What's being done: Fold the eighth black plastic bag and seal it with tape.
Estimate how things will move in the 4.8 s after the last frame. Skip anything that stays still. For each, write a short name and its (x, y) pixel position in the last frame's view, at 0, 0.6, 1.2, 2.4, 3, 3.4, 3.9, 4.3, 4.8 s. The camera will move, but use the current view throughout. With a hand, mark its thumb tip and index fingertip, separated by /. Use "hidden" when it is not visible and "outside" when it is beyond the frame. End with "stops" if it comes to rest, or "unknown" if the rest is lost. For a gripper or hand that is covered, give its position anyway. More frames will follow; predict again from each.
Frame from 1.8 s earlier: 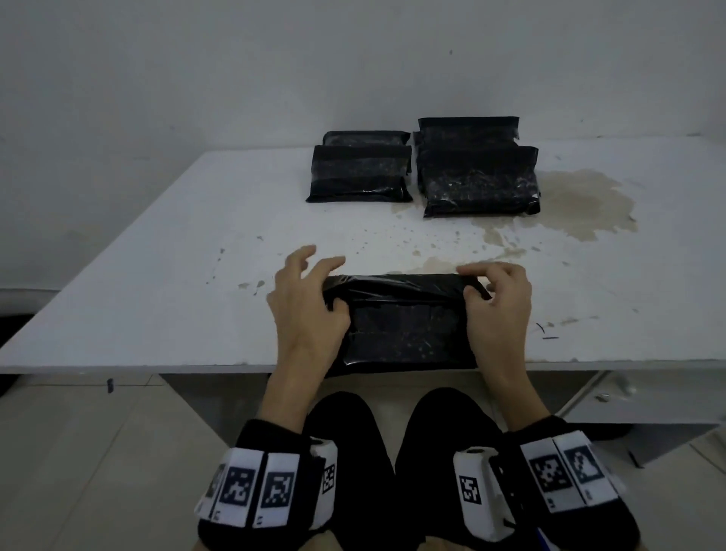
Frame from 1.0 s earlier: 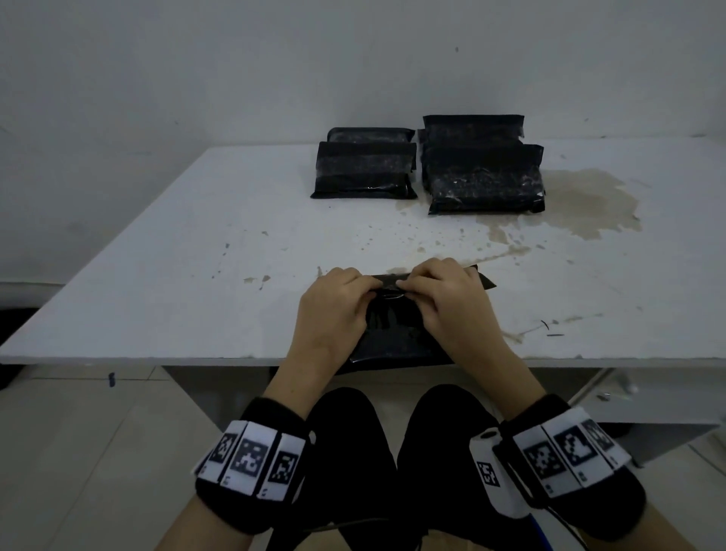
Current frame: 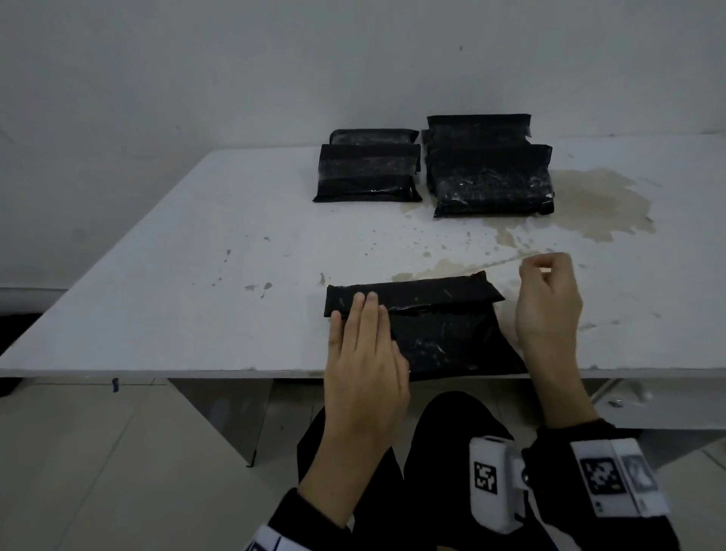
black plastic bag: (417, 328) (418, 330) (414, 330) (409, 330) (415, 329) (458, 313) (641, 298) (699, 275) (697, 276)
left hand: (388, 344)/(380, 322) (392, 345)/(394, 315) (393, 345)/(397, 323) (325, 274)/(325, 303) (466, 401)/(407, 286) (508, 364)/(450, 270) (703, 347)/(624, 257) outside/(664, 241) outside/(663, 241)
right hand: (523, 262)/(517, 262) (532, 279)/(517, 259) (489, 297)/(470, 294) (426, 285)/(455, 257) (445, 290)/(460, 256) (518, 271)/(530, 238) outside outside outside

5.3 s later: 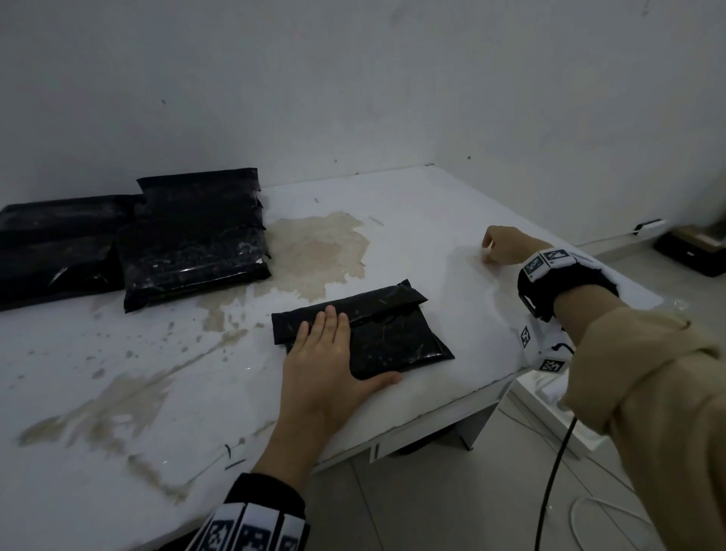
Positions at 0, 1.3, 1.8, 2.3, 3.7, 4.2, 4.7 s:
black plastic bag: (360, 336) (358, 336) (358, 337) (321, 369) outside stops
strip of clear tape: hidden hidden (486, 267) (407, 187) outside (30, 447) (48, 440)
left hand: (405, 369)/(345, 298) (404, 376)/(346, 301) (404, 370)/(344, 297) (344, 404)/(305, 322) outside outside outside
right hand: (485, 259)/(487, 250) (478, 261)/(480, 242) (491, 249)/(486, 258) (431, 144)/(410, 157) outside (179, 381)/(168, 401) (170, 389)/(175, 411)

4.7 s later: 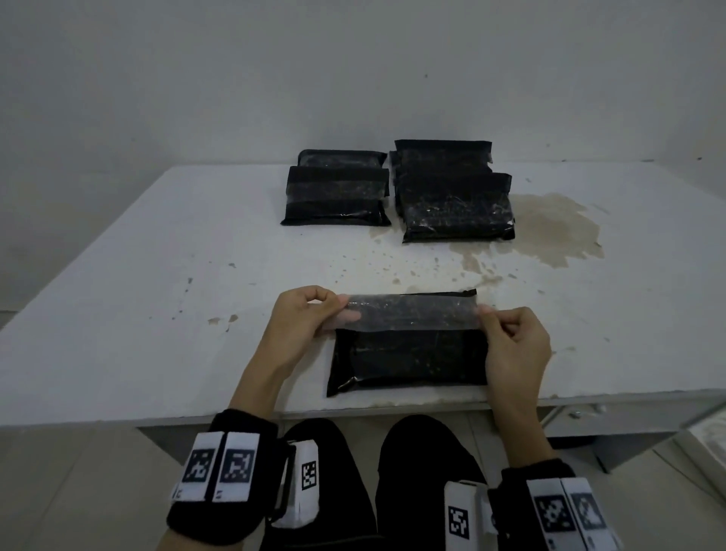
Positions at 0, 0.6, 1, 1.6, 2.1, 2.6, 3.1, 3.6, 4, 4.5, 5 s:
left hand: (347, 293)/(347, 306) (347, 298)/(343, 310) (347, 298)/(343, 310) (344, 297)/(342, 309) (343, 309)/(327, 308) (340, 316)/(341, 325) (394, 299)/(362, 338) (363, 310)/(351, 321) (403, 303)/(348, 315) (348, 311)/(339, 307) (371, 299)/(332, 310)
right hand: (488, 301)/(486, 319) (488, 302)/(487, 318) (486, 306)/(487, 318) (488, 311)/(485, 304) (487, 312)/(481, 311) (487, 312)/(479, 315) (479, 298)/(472, 330) (437, 312)/(474, 321) (443, 303)/(479, 314) (476, 297)/(475, 315) (451, 294)/(473, 307)

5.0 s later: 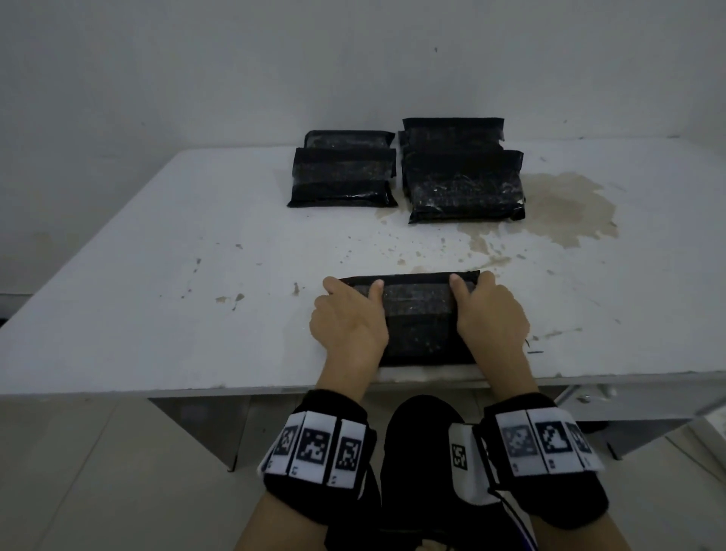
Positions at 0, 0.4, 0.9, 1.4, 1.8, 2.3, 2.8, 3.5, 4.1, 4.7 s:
black plastic bag: (411, 319) (408, 299) (410, 308) (404, 302) (408, 301) (402, 295) (403, 294) (399, 300) (339, 189) (333, 178)
strip of clear tape: (413, 299) (409, 273) (410, 288) (404, 279) (407, 281) (402, 275) (401, 277) (399, 280) (342, 175) (334, 163)
left hand: (374, 278)/(336, 289) (405, 251)/(339, 271) (317, 242)/(345, 291) (394, 265)/(361, 273) (324, 250)/(344, 291) (373, 263)/(370, 269) (328, 264)/(362, 272) (319, 259)/(334, 281) (308, 168)/(300, 187) (297, 173)/(279, 183)
right hand: (455, 272)/(478, 286) (428, 252)/(468, 254) (497, 246)/(479, 294) (420, 259)/(464, 265) (487, 242)/(467, 284) (427, 266)/(449, 261) (467, 250)/(436, 256) (491, 248)/(451, 295) (424, 123)/(409, 181) (383, 173)/(389, 174)

